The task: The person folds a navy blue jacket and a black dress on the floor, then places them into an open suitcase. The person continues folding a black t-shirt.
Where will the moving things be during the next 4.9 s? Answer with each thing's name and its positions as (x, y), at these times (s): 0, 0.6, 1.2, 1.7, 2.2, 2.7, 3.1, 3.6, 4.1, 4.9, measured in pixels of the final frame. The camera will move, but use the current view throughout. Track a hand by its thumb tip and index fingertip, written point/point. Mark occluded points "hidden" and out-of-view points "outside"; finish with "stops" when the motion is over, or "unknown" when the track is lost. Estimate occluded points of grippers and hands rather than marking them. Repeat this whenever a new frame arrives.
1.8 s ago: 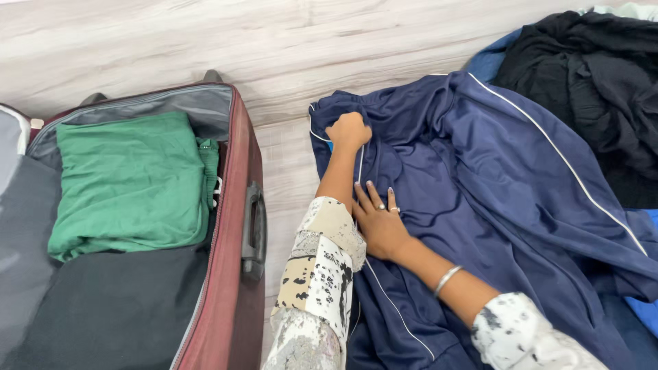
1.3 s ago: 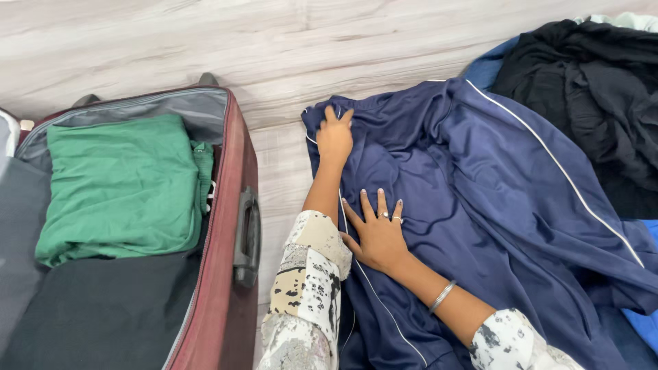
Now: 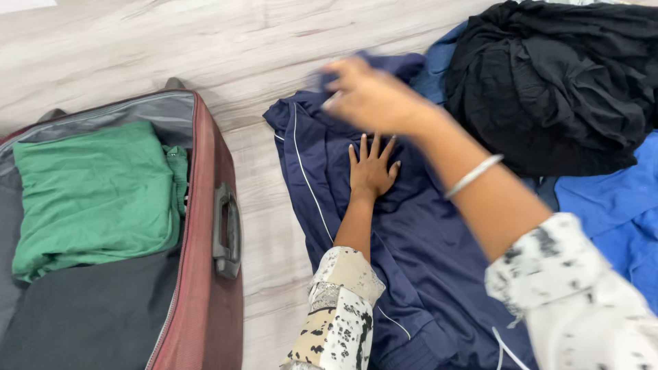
navy blue track jacket: (406, 221) (401, 233) (384, 218) (371, 223) (362, 227) (362, 223) (360, 219) (349, 227) (344, 210) (339, 211)
left hand: (397, 162)/(390, 138) (392, 172)/(376, 149) (349, 117)/(338, 116) (364, 139)/(347, 142) (367, 160)/(354, 146) (363, 171)/(345, 145) (343, 167)/(324, 137) (329, 165)/(324, 131) (299, 152)/(293, 142) (298, 150)/(294, 135)
right hand: (352, 104)/(355, 78) (436, 225)/(455, 196) (421, 241)/(427, 203) (433, 300)/(405, 250) (353, 306)/(349, 297) outside (371, 287)/(356, 267) (367, 192)/(364, 177) (351, 140)/(353, 114) (350, 143)/(350, 118)

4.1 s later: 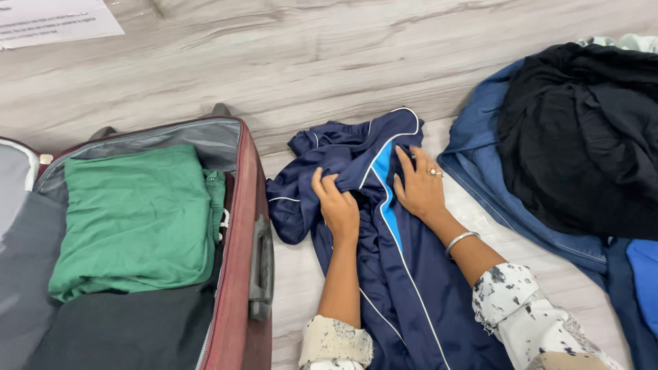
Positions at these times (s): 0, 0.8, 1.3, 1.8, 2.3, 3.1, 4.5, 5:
navy blue track jacket: (386, 252) (379, 252) (379, 247) (380, 242) (377, 237) (371, 234) (406, 273) (408, 276)
left hand: (341, 186)/(336, 175) (341, 184)/(338, 168) (354, 150)/(344, 145) (321, 154)/(317, 146) (322, 158)/(324, 149) (279, 169)/(267, 164) outside outside
right hand: (397, 177)/(401, 150) (394, 179)/(395, 153) (387, 178)/(391, 152) (383, 176)/(386, 150) (380, 141)/(375, 128) (372, 156)/(371, 137) (435, 223)/(428, 204) (448, 255)/(440, 229)

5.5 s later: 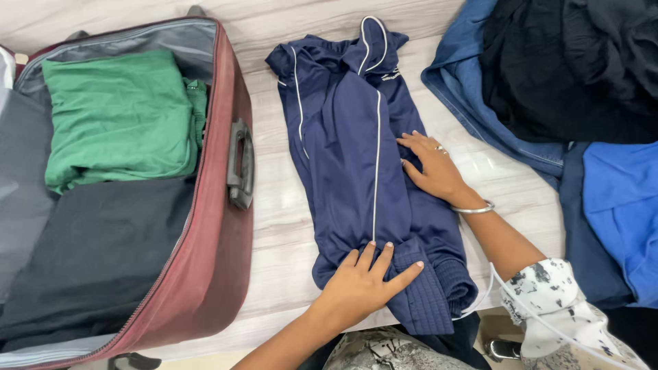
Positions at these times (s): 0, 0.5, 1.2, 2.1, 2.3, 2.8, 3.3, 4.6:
navy blue track jacket: (365, 170) (361, 143) (343, 124) (343, 111) (345, 102) (339, 105) (334, 101) (347, 135)
left hand: (390, 281)/(425, 259) (359, 176)/(362, 146) (306, 94)/(324, 95) (288, 118)/(266, 117) (341, 117)/(304, 98) (328, 99)/(316, 94) (358, 132)/(351, 126) (412, 197)/(383, 200)
right hand: (403, 164)/(399, 141) (425, 143)/(409, 138) (401, 163)/(408, 136) (391, 115)/(405, 101) (393, 111)/(405, 105) (379, 117)/(386, 118) (360, 148)/(368, 150) (383, 113)/(385, 110)

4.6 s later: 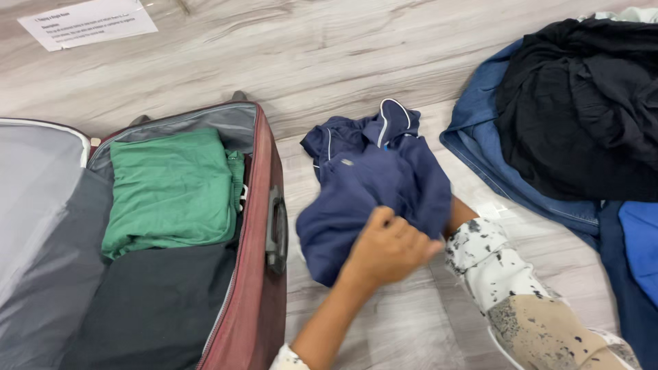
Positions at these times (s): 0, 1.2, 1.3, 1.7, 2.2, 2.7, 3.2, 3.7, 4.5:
navy blue track jacket: (370, 185) (403, 208) (407, 206) (396, 197) (386, 200) (437, 268) (431, 225) (414, 229) (401, 231)
left hand: (439, 243)/(411, 247) (391, 247)/(385, 217) (395, 235)/(388, 207) (418, 237)/(410, 203) (418, 268)/(436, 236) (440, 311)/(452, 291) (424, 165)/(426, 154) (400, 181)/(394, 166) (378, 188)/(371, 174)
right hand: (401, 161)/(403, 158) (483, 183)/(465, 166) (486, 182)/(468, 168) (434, 166)/(431, 148) (404, 214)/(387, 201) (418, 198)/(395, 200) (524, 134)/(481, 135) (414, 178)/(416, 159) (395, 191)/(405, 168)

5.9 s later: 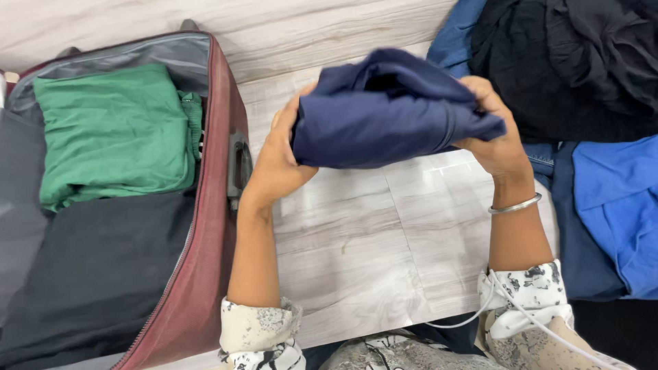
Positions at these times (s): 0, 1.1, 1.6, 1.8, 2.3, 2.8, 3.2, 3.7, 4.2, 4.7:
navy blue track jacket: (389, 113) (370, 185) (367, 199) (367, 203) (372, 207) (370, 211) (373, 216) (358, 193) (357, 194) (357, 201)
left hand: (317, 167)/(310, 101) (358, 243)/(365, 209) (376, 261)/(364, 231) (354, 159)/(358, 152) (370, 137)/(377, 132) (377, 108)/(368, 134) (379, 128)/(381, 129) (352, 118)/(350, 118) (353, 121)/(345, 118) (365, 147)/(361, 134)
right hand: (444, 144)/(453, 98) (415, 196)/(405, 186) (365, 136)/(373, 136) (366, 133)/(370, 127) (382, 127)/(384, 124) (374, 129)/(374, 121) (371, 134)/(376, 131) (387, 191)/(387, 190) (393, 227)/(392, 228) (392, 204)/(383, 191)

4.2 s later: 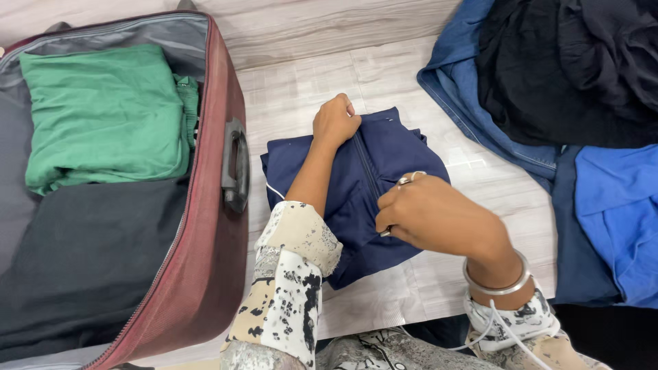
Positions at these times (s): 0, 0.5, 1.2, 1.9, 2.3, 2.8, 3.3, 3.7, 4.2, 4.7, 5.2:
navy blue track jacket: (355, 193) (355, 202) (354, 203) (340, 146) (339, 141) (338, 150) (347, 141) (357, 134) (253, 105) outside (89, 233)
left hand: (355, 117)/(347, 113) (365, 146)/(363, 131) (373, 276)/(342, 223) (289, 199)/(256, 184) (316, 192)/(298, 182) (313, 175)/(290, 166) (318, 171)/(292, 156) (330, 153)/(288, 138) (185, 153)/(130, 106) outside (93, 220)/(44, 166)
right hand: (390, 232)/(389, 233) (390, 208)/(382, 194) (372, 153)/(370, 126) (431, 119)/(425, 122) (401, 101)/(415, 88) (405, 121)/(398, 122) (430, 119)/(404, 111) (440, 115)/(408, 101) (375, 43)/(336, 27) (107, 106)/(102, 105) (152, 189)/(104, 158)

